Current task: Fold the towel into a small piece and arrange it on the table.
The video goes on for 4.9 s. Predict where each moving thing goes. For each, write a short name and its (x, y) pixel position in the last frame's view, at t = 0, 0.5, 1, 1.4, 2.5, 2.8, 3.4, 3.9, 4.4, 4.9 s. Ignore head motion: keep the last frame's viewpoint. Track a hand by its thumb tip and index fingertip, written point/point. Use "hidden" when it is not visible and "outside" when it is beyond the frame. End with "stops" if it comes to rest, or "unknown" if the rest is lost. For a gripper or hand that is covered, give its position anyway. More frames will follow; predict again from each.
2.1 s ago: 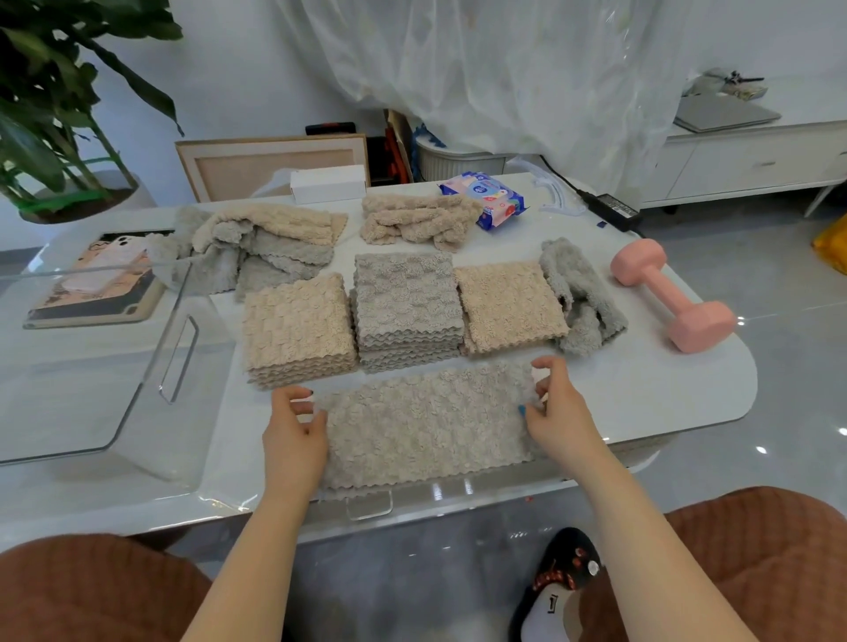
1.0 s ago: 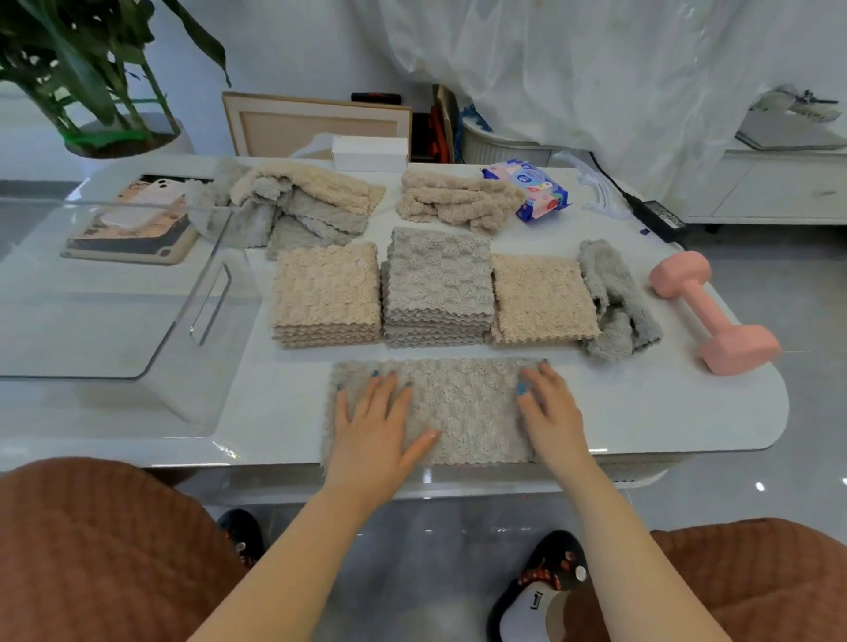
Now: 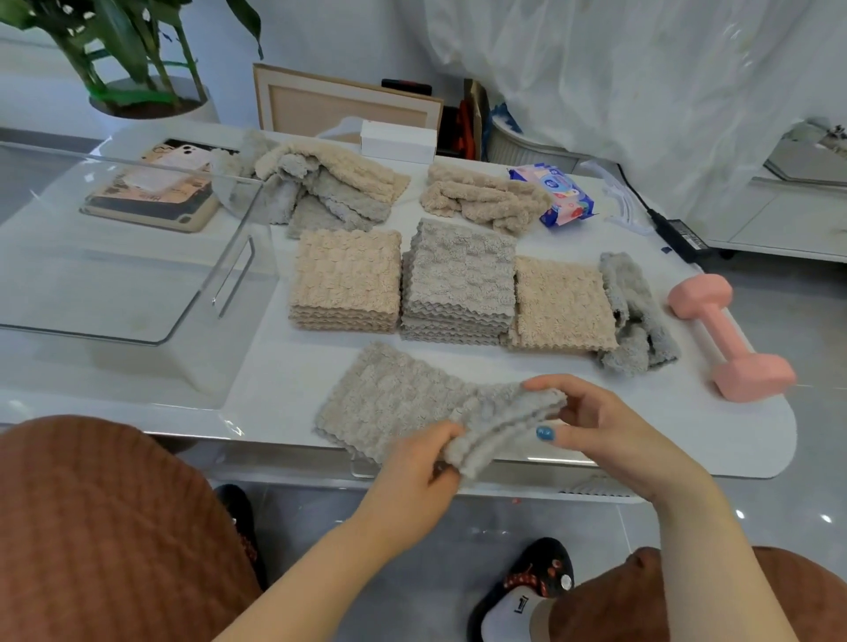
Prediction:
grey textured towel: (430, 413) (385, 412) (398, 439) (447, 353) (442, 402) (457, 374) (453, 355) (453, 357) (453, 357) (472, 320)
thick stack of folded beige towels: (347, 278) (347, 278) (347, 278) (347, 278) (347, 278) (347, 278) (347, 278) (354, 255) (364, 242) (362, 243)
stack of folded grey towels: (459, 281) (459, 281) (459, 281) (459, 281) (459, 281) (459, 281) (466, 254) (484, 239) stops
thin stack of folded beige towels: (562, 304) (562, 304) (562, 304) (562, 304) (562, 304) (562, 304) (562, 304) (561, 289) (560, 272) (572, 271)
left hand: (463, 460)/(474, 456) (347, 418)/(341, 414) (353, 421)/(343, 418) (404, 403)/(408, 381) (416, 384)/(392, 360) (425, 370)/(443, 325) (426, 349)/(433, 311) (362, 325)/(357, 310) (382, 309)/(378, 301) (490, 355)/(486, 318)
right hand: (532, 440)/(518, 402) (383, 347)/(381, 350) (416, 393)/(406, 381) (497, 395)/(486, 379) (477, 401)/(477, 372) (494, 384)/(488, 339) (487, 366)/(479, 327) (525, 356)/(528, 349) (539, 339)/(538, 331) (560, 365)/(553, 345)

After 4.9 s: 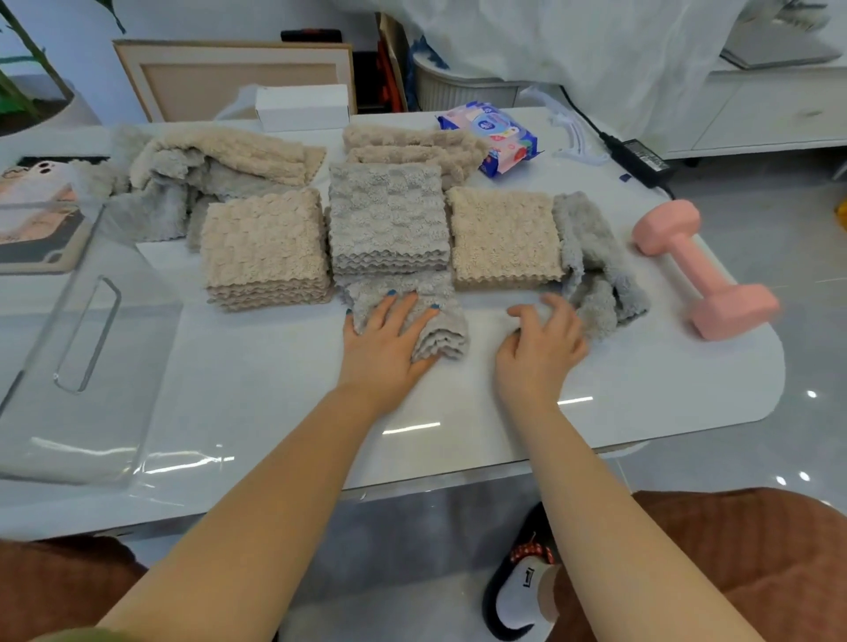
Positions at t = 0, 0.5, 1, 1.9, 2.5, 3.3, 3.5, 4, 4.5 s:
grey textured towel: (598, 265) (590, 298) (562, 368) (491, 291) (440, 371) (413, 386) (407, 364) (424, 362) (400, 405)
left hand: (439, 350)/(431, 304) (453, 384)/(440, 355) (491, 408)/(510, 393) (340, 273)/(371, 283) (308, 338)/(331, 336) (301, 341)/(312, 345) (257, 308)/(256, 337) (293, 332)/(285, 305) (291, 398)/(287, 391)
right hand: (520, 344)/(510, 320) (565, 372)/(561, 363) (535, 431)/(526, 417) (615, 300)/(599, 270) (581, 303)/(559, 296) (515, 358)/(510, 363) (559, 317)/(555, 331) (558, 332)/(562, 297) (523, 401)/(511, 373)

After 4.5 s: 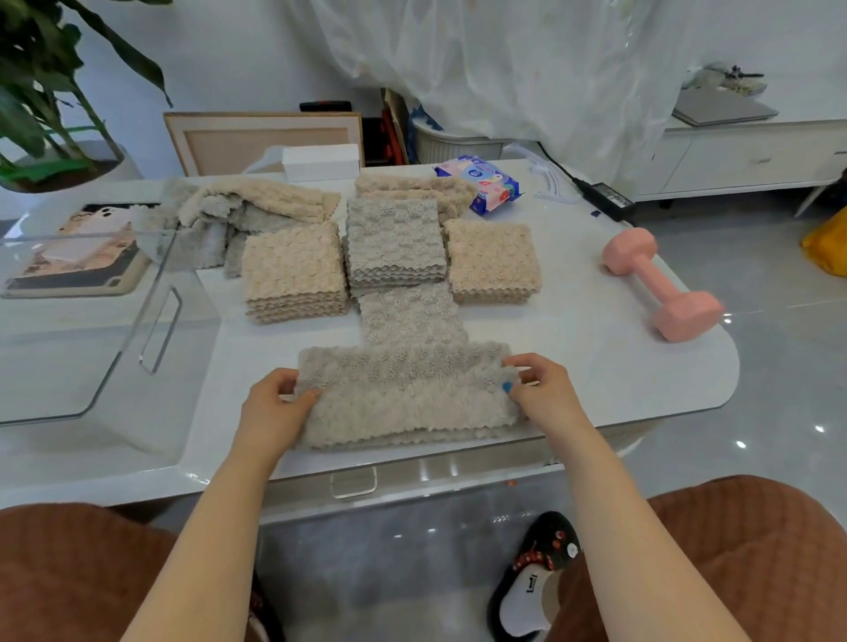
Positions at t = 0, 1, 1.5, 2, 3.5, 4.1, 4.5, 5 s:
grey textured towel: (408, 393) (406, 409) (403, 406) (366, 419) (343, 434) (374, 451) (408, 285) (410, 363)
left hand: (316, 387)/(312, 382) (306, 408)/(284, 428) (310, 405)/(287, 422) (355, 523)/(399, 480) (281, 435)/(269, 435) (317, 430)/(301, 425) (364, 329)/(359, 318) (372, 348)/(348, 357)
right hand: (511, 389)/(501, 367) (508, 430)/(544, 433) (486, 441)/(509, 455) (481, 441)/(496, 454) (331, 373)/(347, 378) (348, 391)/(359, 383) (446, 312)/(452, 288) (438, 339)/(460, 348)

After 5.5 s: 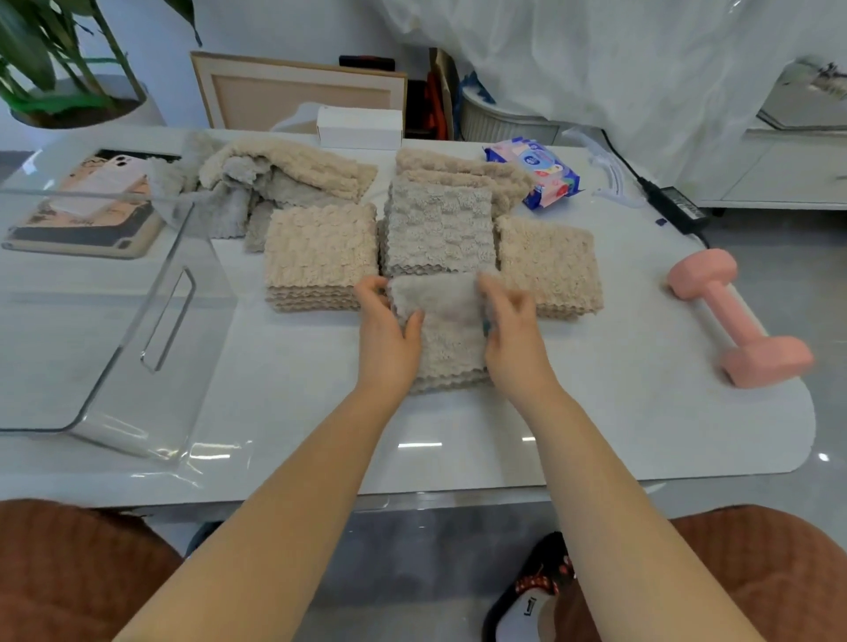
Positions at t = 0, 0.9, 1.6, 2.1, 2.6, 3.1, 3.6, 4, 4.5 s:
grey textured towel: (443, 328) (448, 339) (435, 344) stops
grey textured towel: (274, 189) (274, 189) (285, 189) (286, 195) (332, 203) (342, 182) (377, 179) (572, 266) (533, 327)
beige textured towel: (302, 164) (302, 164) (302, 164) (302, 164) (340, 176) (267, 151) (308, 190) stops
left hand: (415, 309)/(389, 283) (432, 337)/(410, 289) (288, 214)/(285, 199) (255, 185)/(246, 178) (338, 206)/(324, 173) (322, 157)/(338, 152) (347, 298)/(254, 266) (322, 259)/(289, 253) (307, 227)/(263, 223)
right hand: (496, 334)/(480, 279) (509, 350)/(491, 301) (420, 262)/(426, 222) (418, 278)/(425, 249) (432, 273)/(424, 253) (408, 218)/(358, 237) (379, 148)/(366, 114) (626, 315)/(636, 309) (612, 354)/(606, 360)

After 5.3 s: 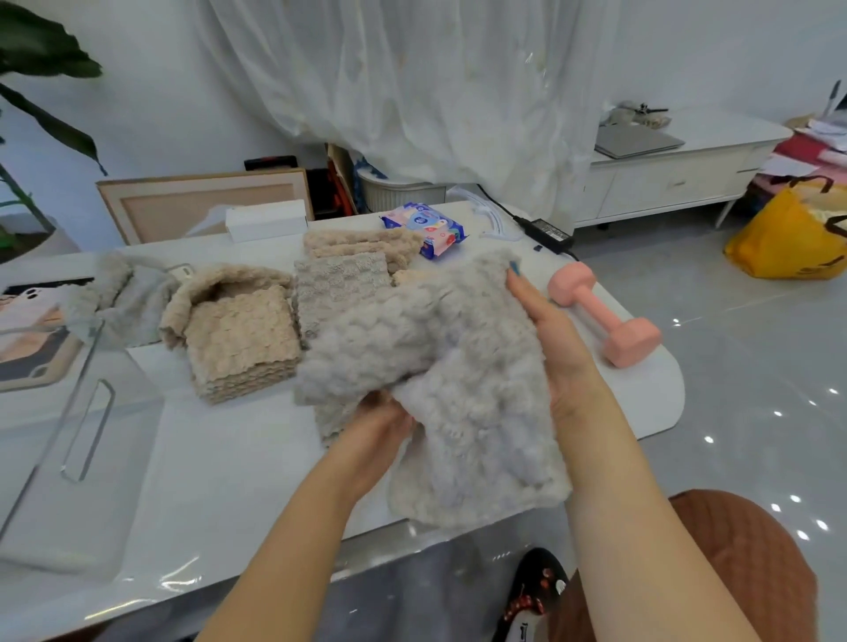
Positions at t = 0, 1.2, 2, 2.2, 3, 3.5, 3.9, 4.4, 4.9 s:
grey textured towel: (457, 384) (552, 402) (541, 398) (533, 403) (532, 411) (532, 414) (503, 416) (479, 418) (472, 421)
left hand: (438, 394)/(436, 380) (462, 343)/(458, 350) (463, 350)/(454, 374) (463, 387)/(438, 378) (459, 408)/(419, 394) (503, 417)/(474, 376) (443, 421)/(446, 408) (422, 434)/(432, 436) (436, 430)/(432, 455)
right hand: (495, 273)/(469, 264) (613, 333)/(622, 333) (608, 377)/(609, 378) (608, 391)/(608, 380) (605, 399)/(625, 406) (619, 409)/(638, 423) (519, 404)/(519, 383) (477, 417)/(477, 407) (478, 402)/(472, 373)

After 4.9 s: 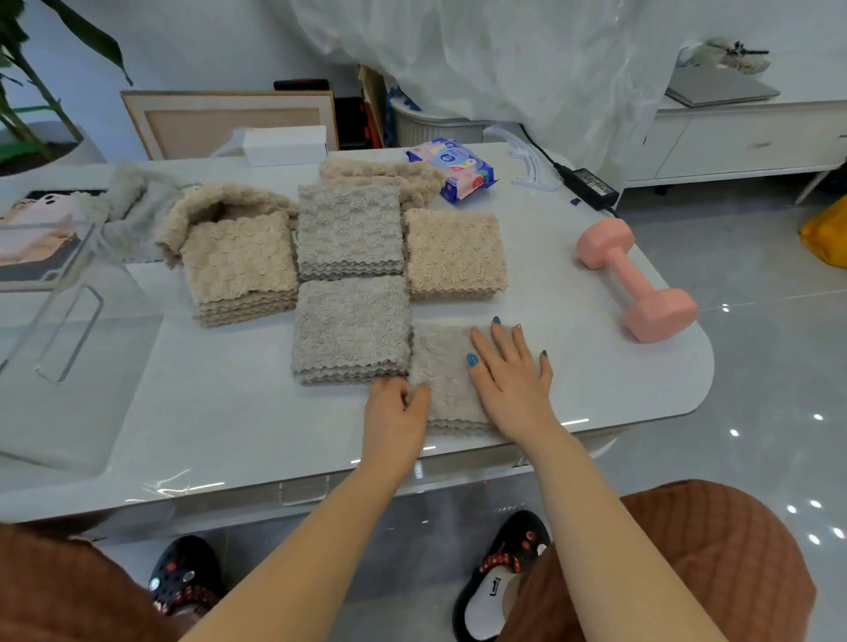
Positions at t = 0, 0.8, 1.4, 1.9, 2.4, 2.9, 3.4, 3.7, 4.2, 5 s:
grey textured towel: (461, 377) (480, 379) (458, 334) (453, 338) (470, 331) (453, 321) stops
beige textured towel: (216, 204) (216, 204) (216, 204) (216, 204) (216, 204) (216, 204) (200, 184) (184, 118) (328, 291) (341, 365)
left hand: (424, 382)/(415, 407) (437, 386)/(428, 404) (431, 358)/(422, 313) (358, 345)/(335, 318) (371, 350)/(344, 318) (227, 258)/(227, 252) (141, 175)/(150, 180) (157, 99)/(152, 72) (206, 321)/(230, 274) (225, 355)/(235, 357)
right hand: (474, 359)/(474, 328) (541, 384)/(537, 363) (498, 357)/(486, 323) (460, 375)/(466, 346) (431, 317)/(426, 301) (393, 284)/(390, 266) (338, 334)/(348, 301) (331, 315)/(330, 299) (397, 285)/(404, 254) (425, 337)/(431, 342)

